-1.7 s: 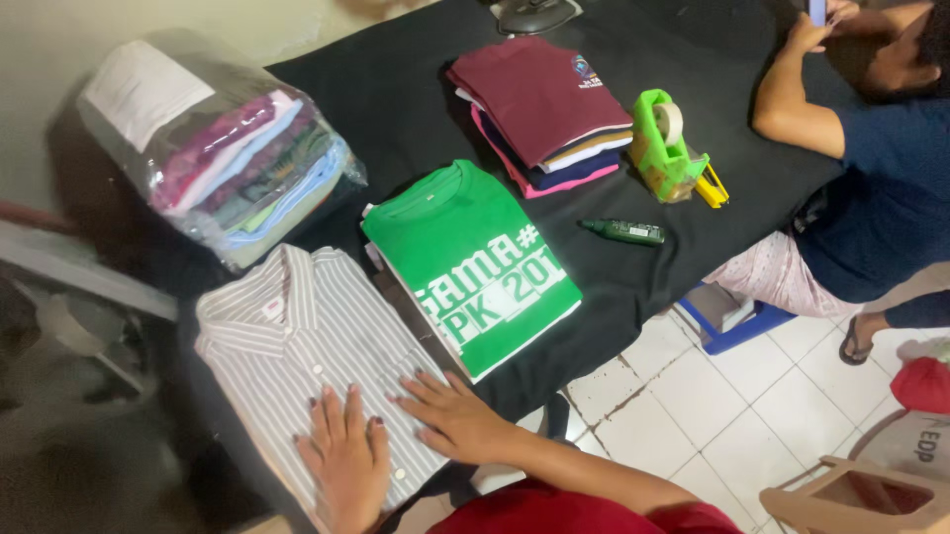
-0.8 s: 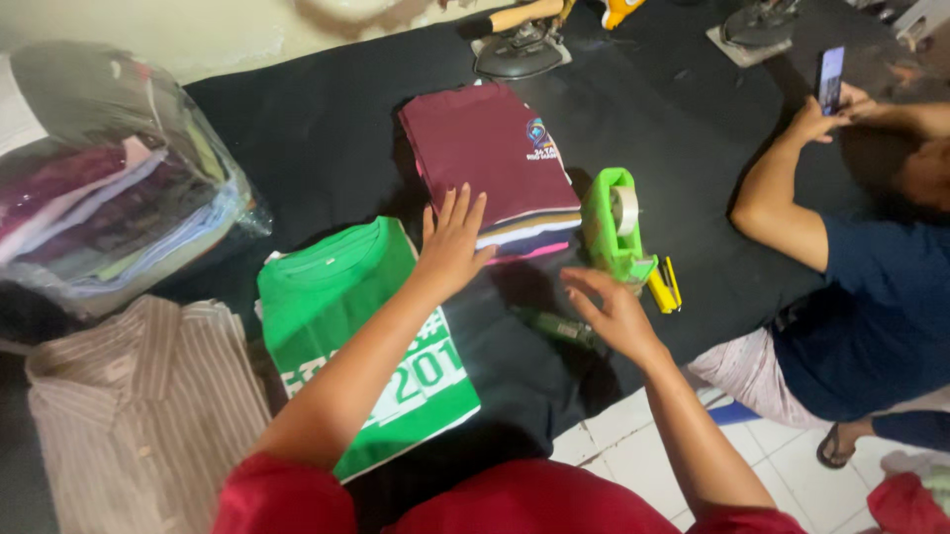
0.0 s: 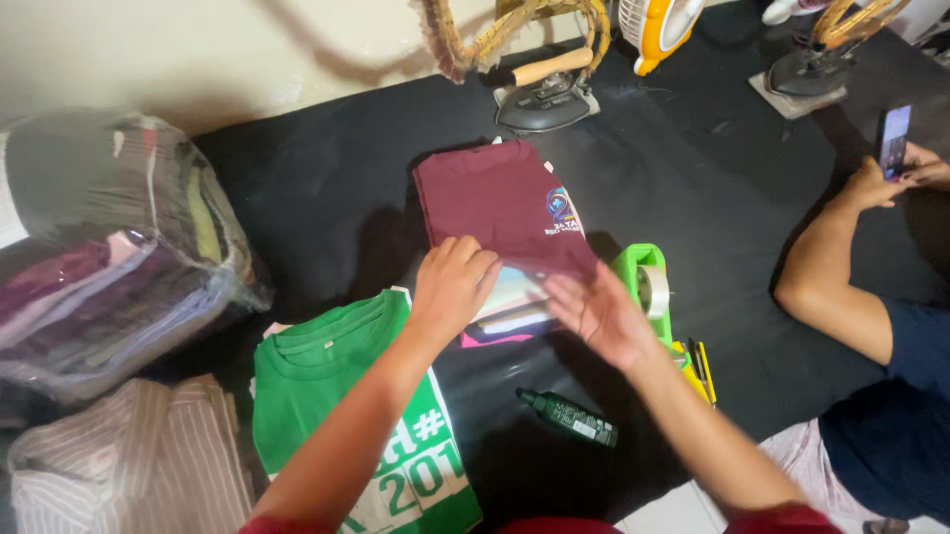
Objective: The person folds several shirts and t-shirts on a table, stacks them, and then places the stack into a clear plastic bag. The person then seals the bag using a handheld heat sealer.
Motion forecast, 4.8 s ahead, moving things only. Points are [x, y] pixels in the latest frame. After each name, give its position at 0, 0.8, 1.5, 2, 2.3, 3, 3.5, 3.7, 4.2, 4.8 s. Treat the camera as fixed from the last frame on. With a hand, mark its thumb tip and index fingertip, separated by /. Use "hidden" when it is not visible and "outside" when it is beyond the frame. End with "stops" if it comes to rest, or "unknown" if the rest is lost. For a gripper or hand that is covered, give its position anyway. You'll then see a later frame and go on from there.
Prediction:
maroon folded T-shirt bundle: [502, 212] [499, 220] [497, 229] [496, 224] [502, 209] [493, 170] [310, 287] [338, 370] [332, 441] [347, 427]
small green spray bottle: [570, 417] [570, 417] [570, 417] [570, 417] [570, 417] [570, 417] [570, 417] [570, 417] [570, 417] [561, 391]
left hand: [500, 268]/[494, 263] [467, 307]/[445, 294] [449, 315]/[447, 301] [452, 318]/[463, 318] [449, 271]/[502, 277] [410, 162]/[426, 151] [155, 348]/[184, 301] [275, 490]/[282, 427] [340, 450]/[280, 408] [379, 392]/[353, 351]
right hand: [595, 262]/[562, 265] [585, 266]/[580, 270] [588, 283]/[585, 268] [580, 253]/[581, 254] [587, 214]/[576, 199] [568, 156]/[543, 138] [461, 261]/[427, 230] [475, 412]/[451, 370] [424, 418]/[447, 365] [564, 398]/[559, 359]

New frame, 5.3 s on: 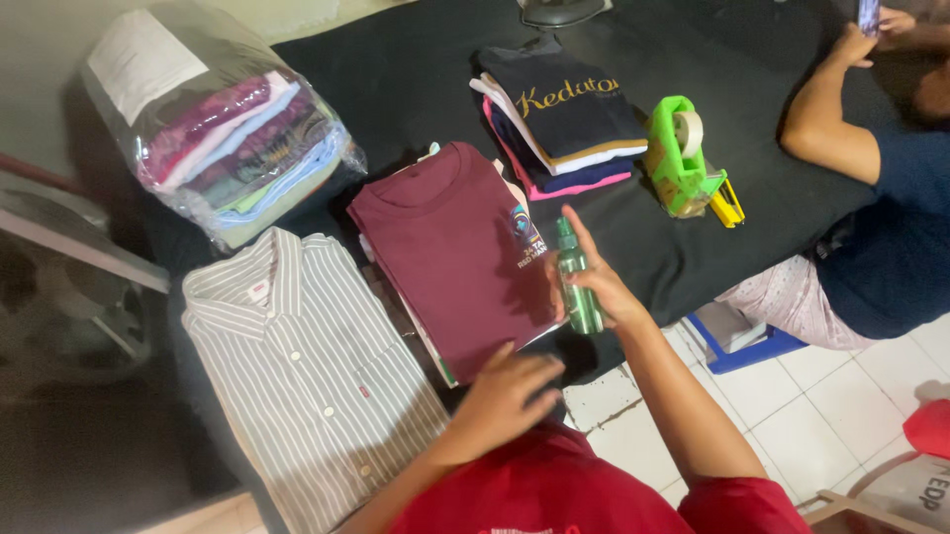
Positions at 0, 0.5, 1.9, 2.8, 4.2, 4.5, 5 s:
dark Kedaton folded T-shirt bundle: [564, 101] [564, 101] [564, 101] [557, 95] [508, 65] [451, 258] [462, 250]
small green spray bottle: [577, 282] [529, 222] [596, 318] [623, 276] stops
left hand: [555, 398]/[558, 365] [501, 370]/[497, 311] [515, 345]/[525, 301] [535, 209]/[540, 210] [434, 73]/[446, 60] [422, 314]/[409, 285] [433, 286]/[392, 262]
right hand: [568, 282]/[565, 211] [522, 231]/[517, 182] [583, 326]/[599, 280] [562, 168]/[544, 133] [577, 36]/[555, 36] [499, 258]/[496, 218] [516, 251]/[522, 215]

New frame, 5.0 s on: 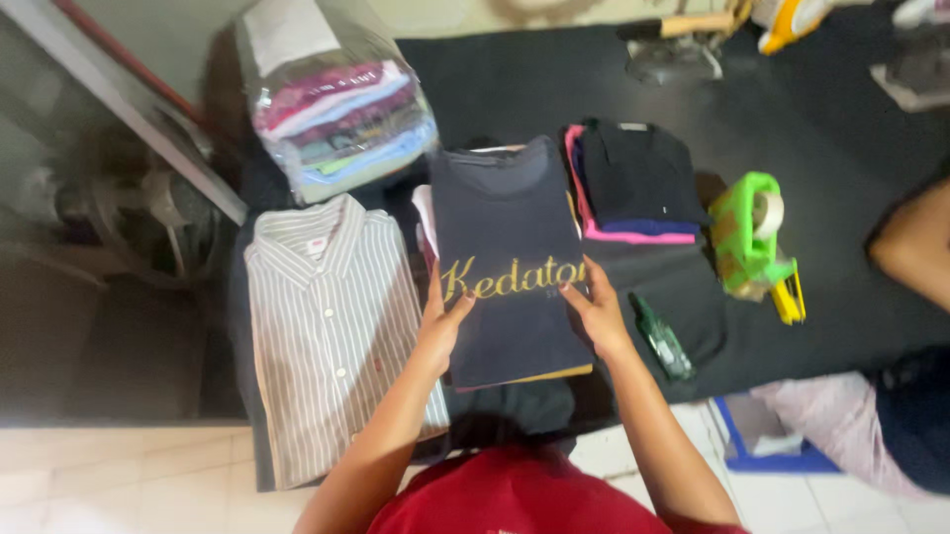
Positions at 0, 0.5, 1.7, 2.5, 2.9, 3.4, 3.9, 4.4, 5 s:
dark Kedaton folded T-shirt bundle: [511, 270] [514, 271] [510, 259] [517, 256] [517, 256] [507, 241] [507, 258] stops
striped folded shirt stack: [338, 335] [338, 335] [338, 335] [338, 335] [338, 335] [338, 335] [338, 335] [338, 335] [360, 322]
small green spray bottle: [662, 340] [662, 340] [662, 340] [589, 260] [585, 224] [615, 264] [629, 321] [628, 309] [628, 309]
left hand: [474, 295]/[443, 263] [458, 200]/[458, 195] [482, 295]/[456, 253] [542, 368]/[543, 309] [546, 360]/[553, 312] [476, 234]/[485, 231] [545, 389]/[554, 350] [349, 331]/[299, 313] [328, 335]/[323, 325]
right hand: [561, 285]/[577, 254] [572, 196]/[563, 194] [571, 294]/[575, 255] [563, 242]/[565, 203] [573, 227]/[578, 194] [599, 263]/[615, 236] [616, 325]/[628, 301] [508, 360]/[498, 337] [421, 341]/[455, 306]

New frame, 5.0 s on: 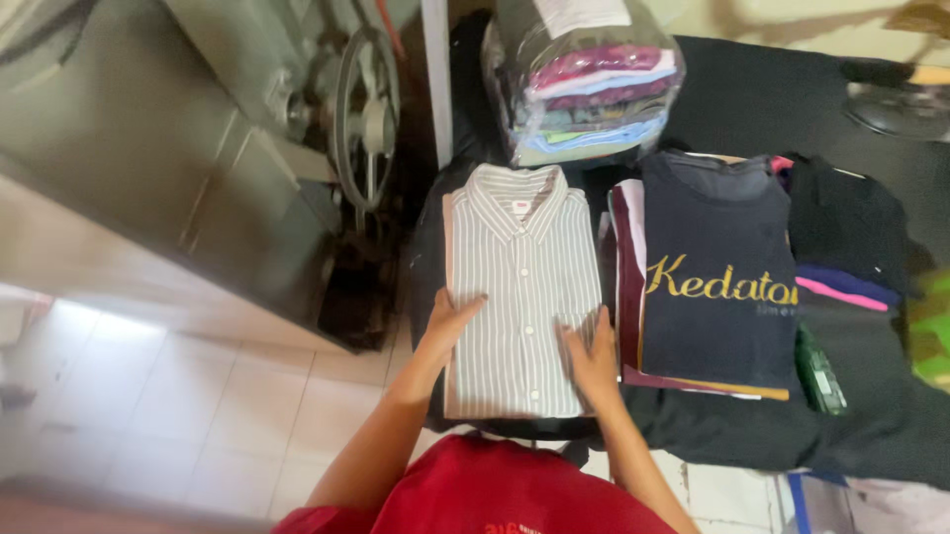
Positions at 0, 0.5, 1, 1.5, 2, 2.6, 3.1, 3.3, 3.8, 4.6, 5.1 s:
striped folded shirt stack: [522, 294] [510, 351] [734, 234] [719, 277] [775, 261] [800, 256] stops
black blouse stack with navy and pink garments: [843, 230] [843, 230] [843, 230] [843, 230] [843, 230] [843, 230] [843, 230] [843, 230] [811, 231] [801, 199] [860, 156]
small green spray bottle: [818, 372] [818, 372] [818, 372] [818, 372] [818, 372] [859, 387] [894, 399] outside [865, 192] hidden hidden
left hand: [480, 297]/[468, 285] [460, 334]/[471, 338] [638, 252]/[647, 253] [626, 284]/[591, 249] [707, 248]/[692, 200] [676, 262]/[661, 220] [666, 268]/[652, 223] [679, 257]/[664, 210] [843, 217]/[769, 177] [789, 162]/[771, 174] [806, 110]/[740, 113]
right hand: [565, 329]/[602, 305] [558, 369]/[568, 331] [774, 292]/[807, 248] [752, 299]/[787, 256] [709, 256]/[720, 208] [749, 365]/[769, 333] [847, 408]/[895, 359] [948, 293]/outside [831, 204]/[846, 201] [864, 172]/[817, 188] outside/[895, 129]

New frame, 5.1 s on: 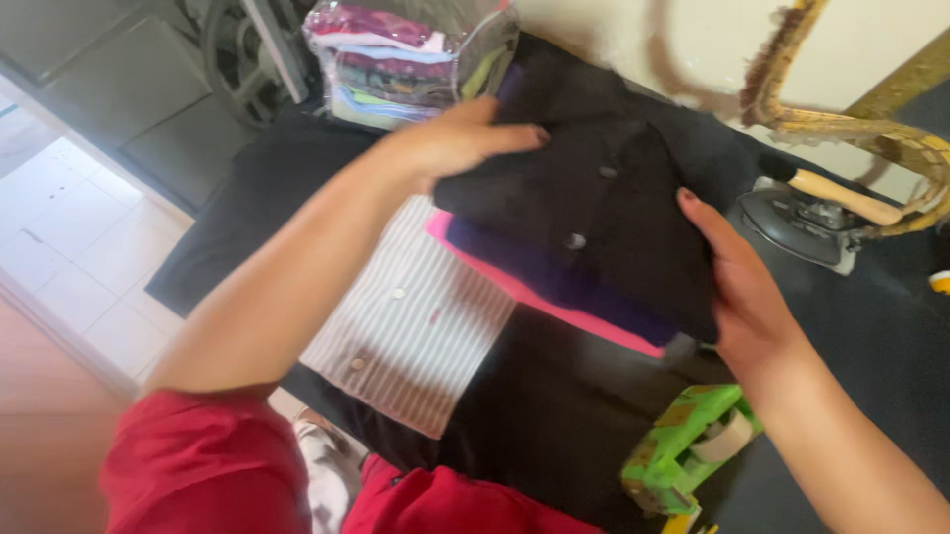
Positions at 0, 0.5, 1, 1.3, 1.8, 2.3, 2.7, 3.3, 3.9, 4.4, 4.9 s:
striped folded shirt stack: [416, 311] [416, 311] [416, 311] [416, 311] [416, 311] [416, 311] [416, 311] [416, 311] [431, 337] [519, 168] [519, 168]
black blouse stack with navy and pink garments: [582, 208] [498, 220] [495, 256] [484, 283] [483, 320] [465, 305] [478, 290] [497, 280] [467, 241] [402, 280] [402, 280]
left hand: [535, 139]/[516, 135] [448, 194]/[441, 185] [444, 225]/[451, 206] [408, 244]/[424, 219] [412, 286]/[428, 247] [393, 269]/[404, 209] [417, 264]/[414, 218] [337, 387]/[316, 311] [385, 276]/[392, 246] [364, 218]/[381, 184] [469, 278]/[489, 229]
right hand: [693, 204]/[649, 199] [550, 235]/[530, 244] [545, 278]/[534, 280] [549, 313]/[535, 313] [540, 363]/[570, 343] [530, 361]/[590, 328] [549, 325]/[591, 295] [532, 403]/[553, 383] [492, 364]/[516, 340] [418, 347]/[468, 329] [492, 277]/[536, 246]

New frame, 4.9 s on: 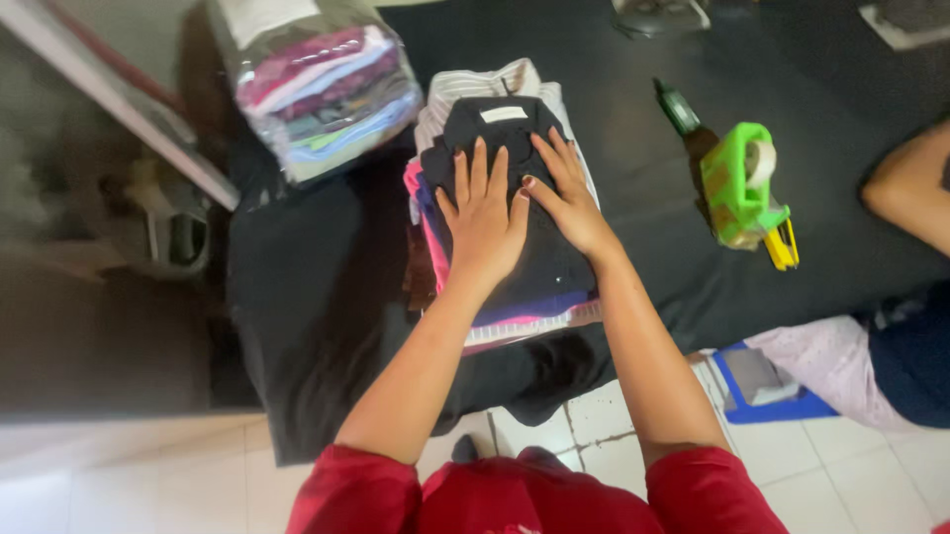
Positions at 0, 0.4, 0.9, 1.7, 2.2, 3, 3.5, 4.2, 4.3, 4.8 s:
black blouse stack with navy and pink garments: [505, 211] [505, 211] [505, 211] [505, 211] [505, 211] [505, 211] [505, 211] [523, 216] [524, 220] [517, 231]
small green spray bottle: [677, 108] [677, 108] [677, 108] [617, 218] [671, 278] [638, 215] [684, 255] [649, 326] [652, 325] [652, 349]
left hand: [523, 196]/[503, 152] [513, 205]/[495, 158] [499, 269]/[471, 215] [490, 239]/[455, 183] [375, 294]/[342, 268] [387, 299]/[356, 269] [544, 365]/[557, 260] [551, 258]/[570, 225] [551, 279]/[569, 242] [553, 339]/[591, 259]
right hand: [527, 188]/[535, 143] [522, 197]/[531, 149] [558, 256]/[566, 192] [603, 203]/[601, 181] [695, 255]/[676, 197] [626, 228]/[618, 185] [661, 264]/[674, 222] [628, 320]/[650, 291] [633, 318]/[657, 292] [637, 345]/[661, 317]

